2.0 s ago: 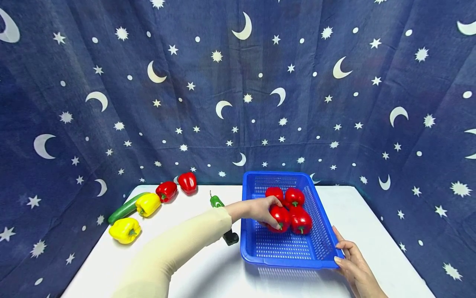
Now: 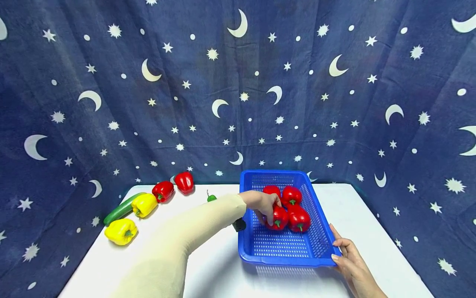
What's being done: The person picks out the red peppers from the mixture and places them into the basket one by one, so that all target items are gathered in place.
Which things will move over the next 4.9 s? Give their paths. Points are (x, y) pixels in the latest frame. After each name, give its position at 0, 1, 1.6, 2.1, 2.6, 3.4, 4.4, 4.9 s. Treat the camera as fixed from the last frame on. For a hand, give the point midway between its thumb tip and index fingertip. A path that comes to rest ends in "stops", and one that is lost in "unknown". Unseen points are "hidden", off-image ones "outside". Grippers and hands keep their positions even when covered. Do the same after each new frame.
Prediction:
left hand: (278, 218) (277, 219) (276, 213) (275, 200) (271, 193) (259, 193) (224, 196) (208, 195)

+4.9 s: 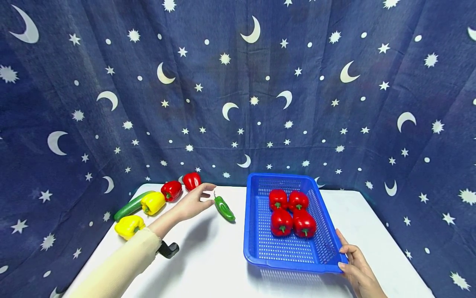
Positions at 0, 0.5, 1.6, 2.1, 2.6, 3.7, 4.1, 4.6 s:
red bell pepper: (172, 191) (172, 191) (172, 191) (172, 191) (174, 190) (174, 190) (179, 192) (184, 198)
left hand: (215, 196) (200, 191) (183, 185) (175, 186) (172, 187) (172, 190) (178, 192) (184, 197)

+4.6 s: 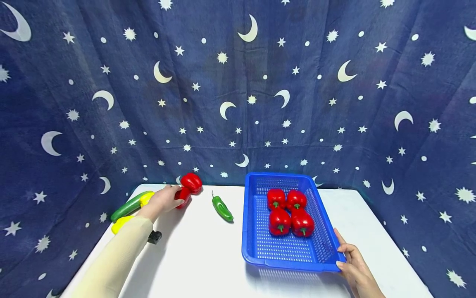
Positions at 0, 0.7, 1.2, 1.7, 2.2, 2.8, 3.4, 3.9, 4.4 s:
red bell pepper: (181, 198) (190, 211) (190, 213) stops
left hand: (182, 197) (191, 212) (195, 205) (196, 207) (192, 211) stops

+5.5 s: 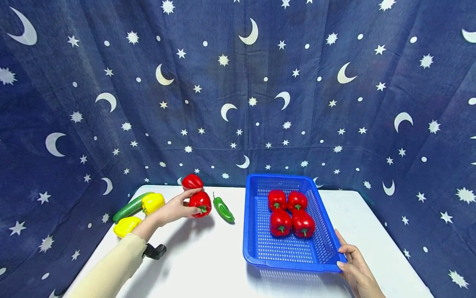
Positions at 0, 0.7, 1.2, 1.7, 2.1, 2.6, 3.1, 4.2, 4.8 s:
red bell pepper: (199, 204) (217, 202) (231, 204) (246, 211) (262, 219) (285, 233) (298, 232) (308, 240) (309, 242)
left hand: (201, 201) (219, 199) (233, 201) (250, 208) (266, 216) (290, 231) (303, 231) (312, 240) (312, 241)

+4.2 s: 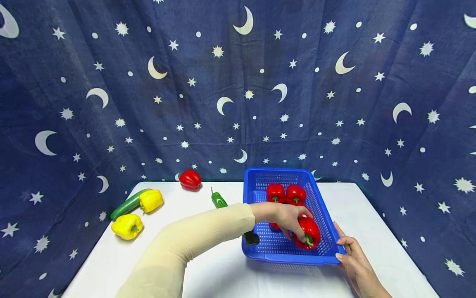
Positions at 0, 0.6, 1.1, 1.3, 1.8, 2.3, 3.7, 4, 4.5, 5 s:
red bell pepper: (306, 233) (307, 236) (313, 242) (314, 242) (311, 244) stops
left hand: (311, 233) (311, 235) (315, 241) (314, 241) (313, 242) (306, 237) (308, 211) (300, 201) (280, 194) (264, 192)

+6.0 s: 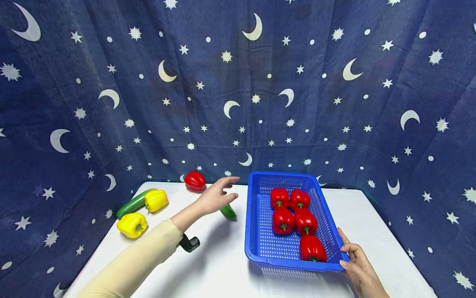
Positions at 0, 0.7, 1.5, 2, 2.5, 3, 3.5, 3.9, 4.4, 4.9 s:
left hand: (240, 187) (223, 184) (203, 184) (197, 181) stops

